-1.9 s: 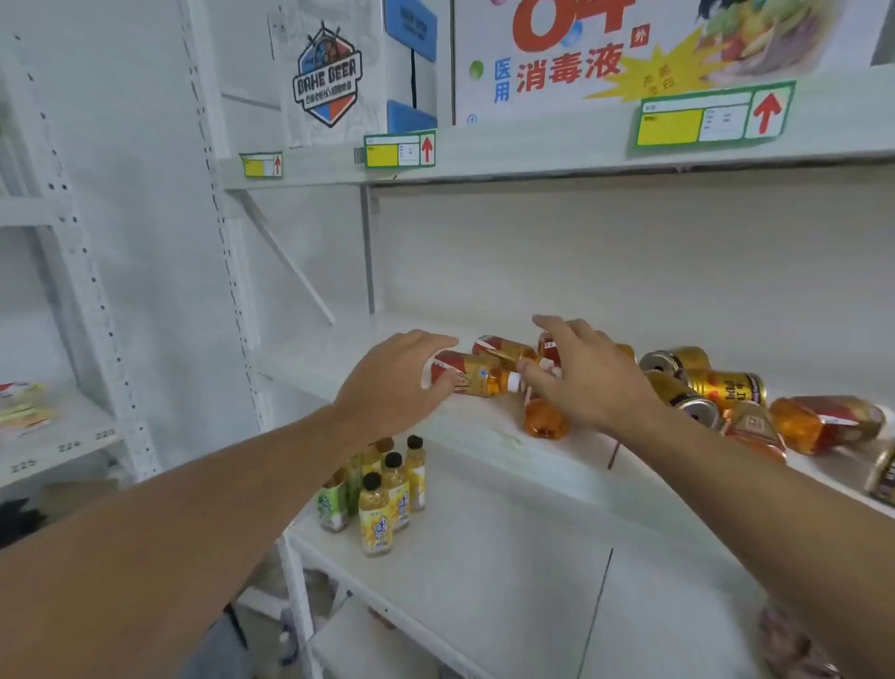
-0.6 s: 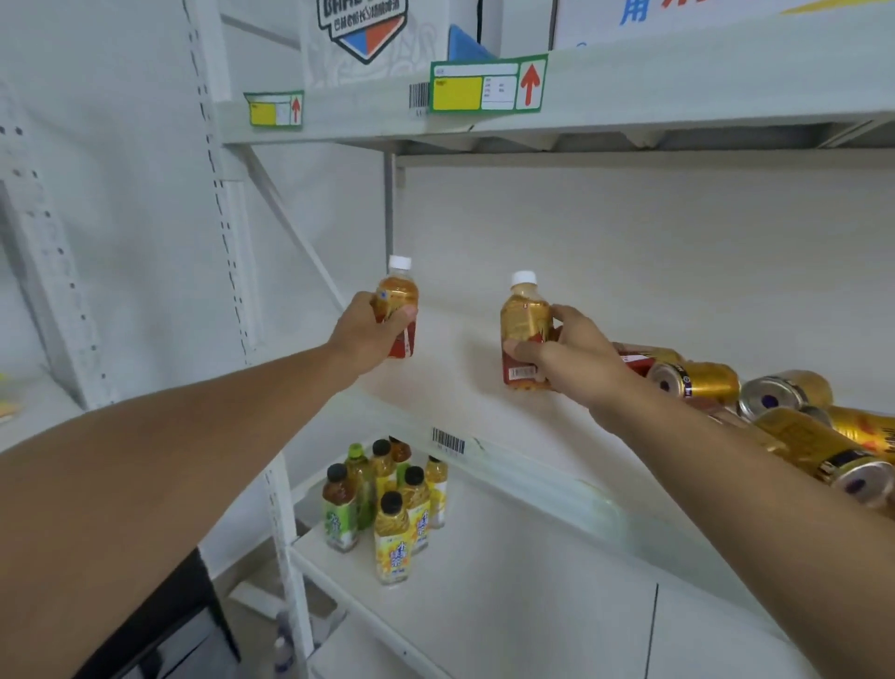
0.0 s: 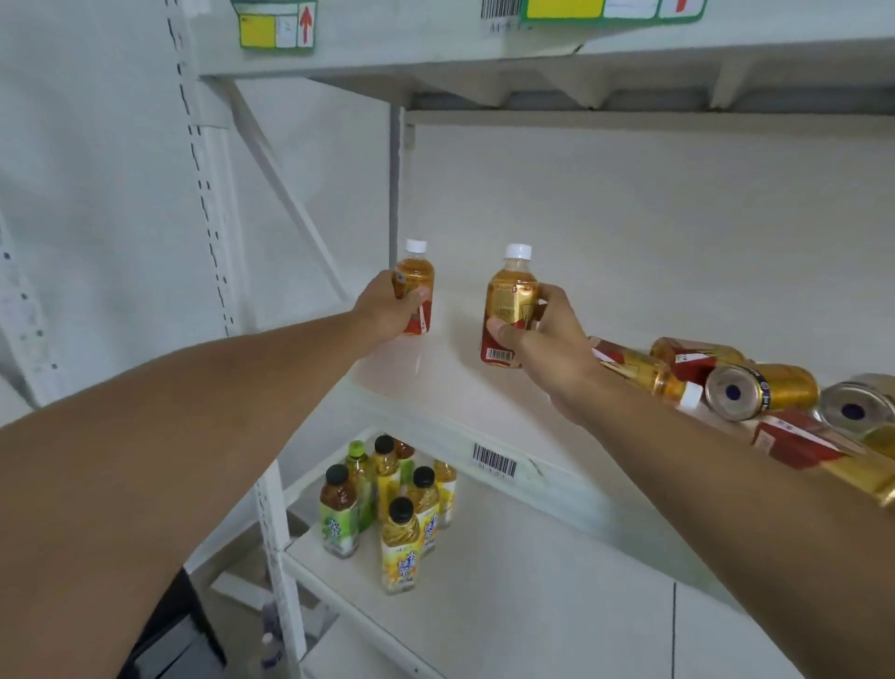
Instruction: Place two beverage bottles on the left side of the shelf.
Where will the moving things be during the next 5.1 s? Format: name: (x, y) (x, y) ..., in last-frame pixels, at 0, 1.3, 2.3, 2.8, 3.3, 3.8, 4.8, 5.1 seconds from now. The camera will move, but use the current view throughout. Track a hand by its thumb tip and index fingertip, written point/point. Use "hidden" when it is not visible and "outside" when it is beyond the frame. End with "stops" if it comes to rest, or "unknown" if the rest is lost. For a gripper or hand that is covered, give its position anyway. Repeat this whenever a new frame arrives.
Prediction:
amber drink bottle with red label and white cap: (510, 308) (447, 288) stops
left hand: (426, 286)/(415, 287) (422, 296)/(411, 280) (396, 283)/(377, 253) (396, 312)/(377, 271) (438, 335)/(403, 280) (561, 424)/(500, 343) (708, 472)/(701, 405) (688, 460)/(693, 408)
right hand: (492, 320)/(525, 288) (435, 302)/(456, 284) (432, 301)/(475, 274) (424, 329)/(463, 286) (485, 375)/(529, 319) (621, 461)/(625, 379) outside (877, 500)/(871, 420)

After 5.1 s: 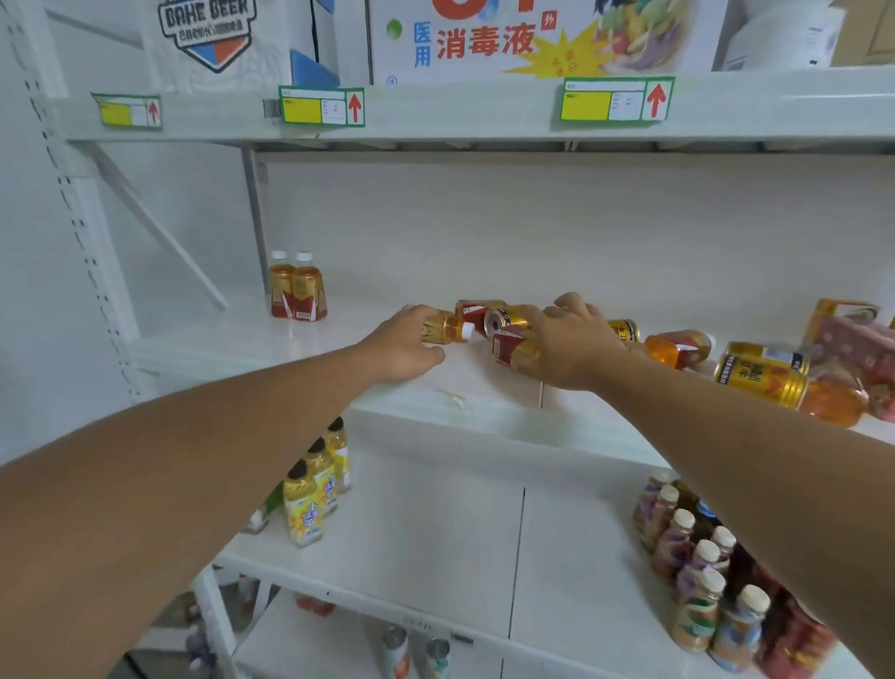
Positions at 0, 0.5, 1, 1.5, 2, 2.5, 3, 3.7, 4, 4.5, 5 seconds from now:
amber drink bottle with red label and white cap: (441, 328) (441, 328) (441, 326) (440, 329) (426, 327) (400, 313) (388, 319) (315, 321) (274, 315) (251, 306) (251, 296)
amber drink bottle with red label and white cap: (517, 347) (517, 347) (524, 353) (521, 354) (501, 351) (480, 325) (455, 325) (372, 325) (312, 319) (282, 309) (287, 303)
left hand: (437, 354)/(444, 327) (435, 329)/(434, 281) (431, 340)/(444, 294) (433, 342)/(449, 314) (430, 335)/(438, 308) (408, 314)/(401, 289) (392, 321)/(381, 302) (322, 324)/(311, 304) (279, 316)/(273, 299) (252, 307)/(251, 294) (251, 297)/(250, 291)
right hand: (514, 349)/(522, 315) (506, 342)/(510, 312) (513, 358)/(519, 337) (510, 358)/(512, 331) (485, 362)/(484, 313) (467, 326)/(487, 302) (439, 330)/(450, 324) (356, 328)/(374, 317) (295, 321)/(312, 310) (263, 313)/(282, 303) (268, 305)/(288, 299)

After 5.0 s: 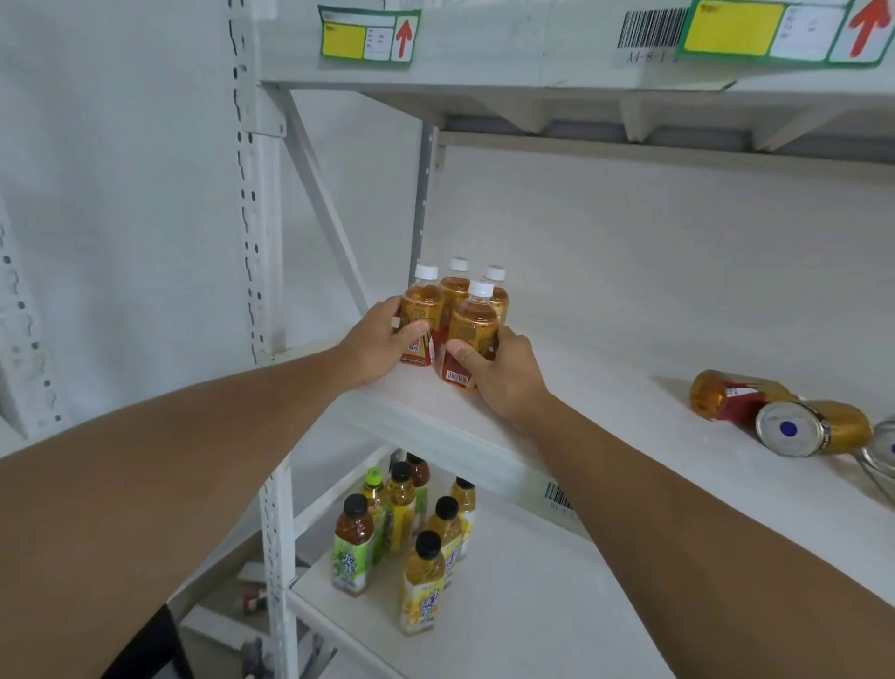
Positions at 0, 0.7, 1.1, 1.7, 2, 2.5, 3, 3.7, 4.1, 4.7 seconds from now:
left hand: (427, 320)/(423, 311) (424, 322)/(426, 313) (424, 325)/(421, 310) (427, 324)/(426, 313) (428, 327)/(429, 315) (418, 313)/(400, 286) (438, 320)/(409, 287) (521, 401)/(467, 341) (567, 435)/(493, 362) (758, 504)/(643, 415)
right hand: (453, 338)/(470, 329) (457, 338)/(490, 323) (460, 341)/(491, 327) (456, 337)/(486, 324) (458, 338)/(487, 322) (457, 331)/(505, 313) (465, 351)/(521, 317) (612, 424)/(606, 370) (662, 460)/(645, 389) (855, 572)/(826, 486)

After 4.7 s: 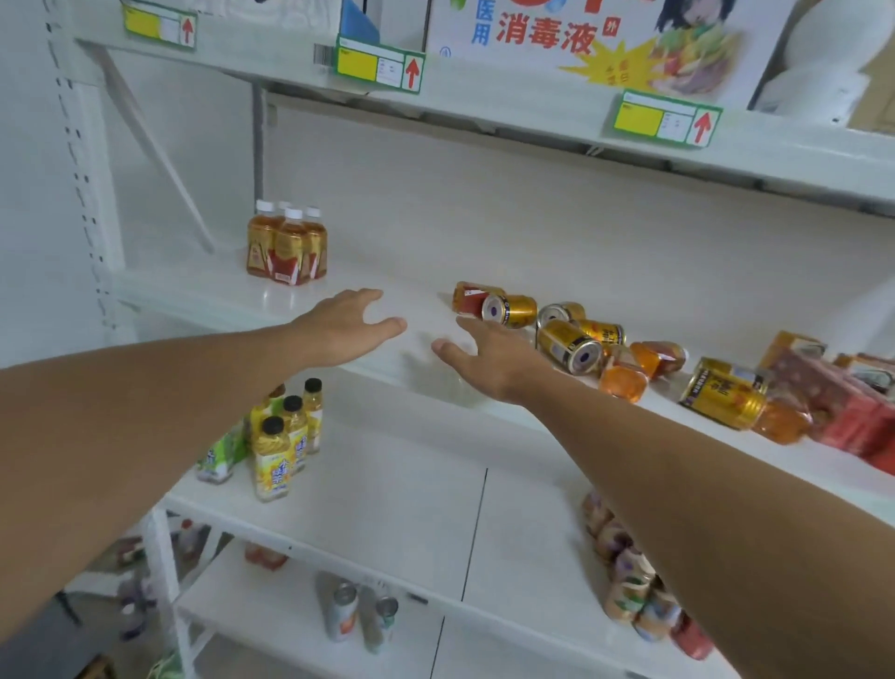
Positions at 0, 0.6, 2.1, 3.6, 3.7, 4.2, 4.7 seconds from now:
amber drink bottle with red label and white cap: (475, 298) (475, 298) (479, 299) (470, 316) (473, 315) (449, 307) (450, 310)
amber drink bottle with red label and white cap: (622, 375) hidden (622, 364) (637, 357) (635, 345) (525, 320) (488, 319)
left hand: (406, 318)/(379, 292) (557, 357)/(534, 325) (474, 320)/(472, 281) (485, 327)/(460, 334) (481, 329)/(464, 334) (462, 325)/(450, 303) (446, 332)/(450, 308)
right hand: (435, 338)/(460, 318) (565, 364)/(567, 351) (605, 354)/(625, 361) (635, 352)/(656, 353) (632, 347)/(656, 352) (520, 324)/(540, 305) (483, 340)/(492, 313)

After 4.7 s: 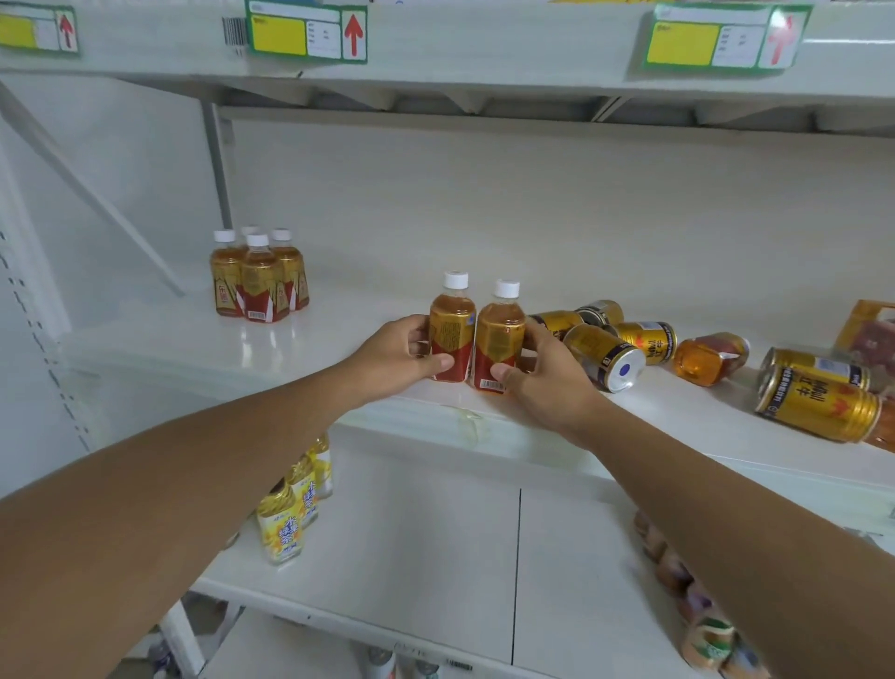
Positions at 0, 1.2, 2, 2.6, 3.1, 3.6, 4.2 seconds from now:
amber drink bottle with red label and white cap: (452, 329) (352, 324) (206, 303) (198, 286) (212, 282) stops
amber drink bottle with red label and white cap: (499, 339) (399, 328) (259, 307) (247, 291) (254, 287) (256, 287) (242, 286)
left hand: (449, 361)/(451, 329) (348, 355)/(353, 328) (202, 325)/(201, 290) (191, 308)/(193, 284) (202, 306)/(213, 291) (208, 318)/(219, 298) (188, 292)/(173, 276)
right hand: (496, 365)/(503, 330) (392, 359)/(408, 321) (233, 332)/(260, 303) (222, 315)/(244, 305) (231, 309)/(261, 288) (235, 305)/(258, 292) (211, 302)/(253, 273)

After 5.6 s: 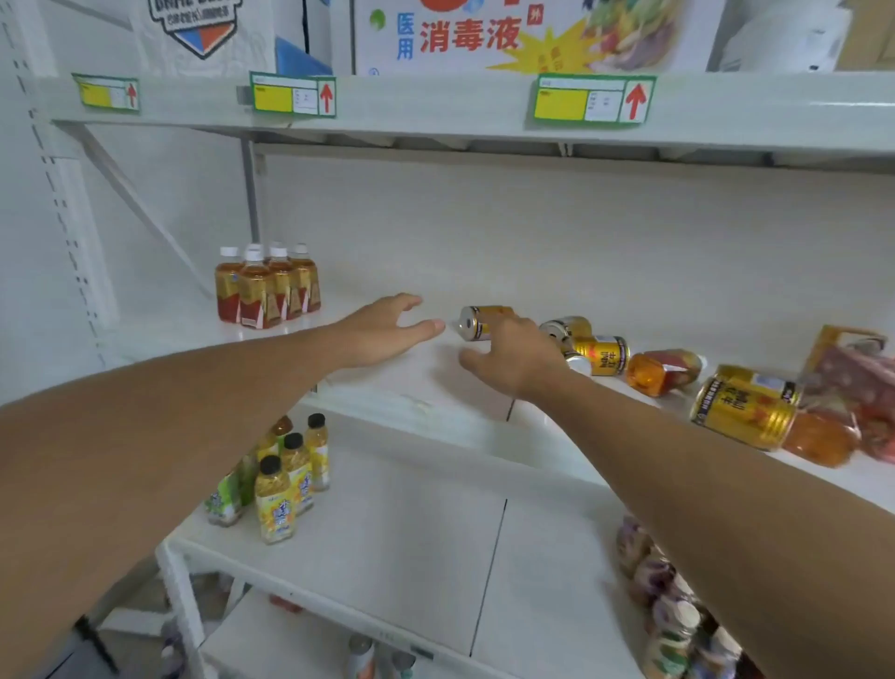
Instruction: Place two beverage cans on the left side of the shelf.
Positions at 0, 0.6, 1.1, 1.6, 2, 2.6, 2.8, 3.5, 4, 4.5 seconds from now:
gold drink can: (484, 322) (484, 322) (487, 311) (487, 315) (470, 315) (455, 330) stops
gold drink can: (573, 363) (573, 363) (553, 364) (538, 360) (526, 359) (512, 360) (507, 352) (505, 351) (496, 345) (501, 344)
left hand: (444, 317)/(424, 294) (490, 329)/(485, 292) (495, 332)/(489, 298) (486, 331)/(484, 300) (480, 323)/(467, 300) (461, 343)/(447, 315) (465, 345)/(449, 316) (466, 342)/(451, 314) (460, 348)/(450, 322) (457, 348)/(447, 324)
right hand: (464, 350)/(477, 320) (537, 361)/(561, 347) (538, 363)/(561, 341) (525, 363)/(547, 334) (511, 360)/(540, 352) (497, 371)/(524, 342) (484, 351)/(516, 348) (477, 349)/(513, 328) stops

